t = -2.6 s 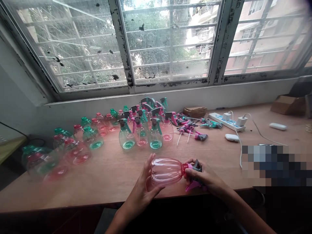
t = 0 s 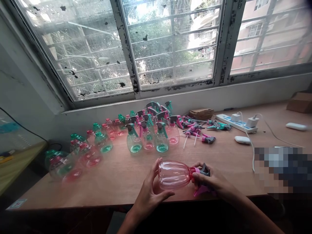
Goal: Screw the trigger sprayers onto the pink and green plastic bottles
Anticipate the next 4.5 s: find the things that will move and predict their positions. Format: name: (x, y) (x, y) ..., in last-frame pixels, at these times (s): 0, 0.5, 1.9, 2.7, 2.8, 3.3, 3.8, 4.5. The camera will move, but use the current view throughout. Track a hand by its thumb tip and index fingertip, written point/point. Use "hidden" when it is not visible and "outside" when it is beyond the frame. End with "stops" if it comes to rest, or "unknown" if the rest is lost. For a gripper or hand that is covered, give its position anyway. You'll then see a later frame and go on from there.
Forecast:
left hand: (173, 192)/(161, 159) (172, 190)/(161, 159) (171, 189)/(157, 157) (171, 186)/(158, 157) (172, 188)/(160, 159) (168, 186)/(159, 159) (172, 196)/(161, 161) (172, 193)/(158, 159)

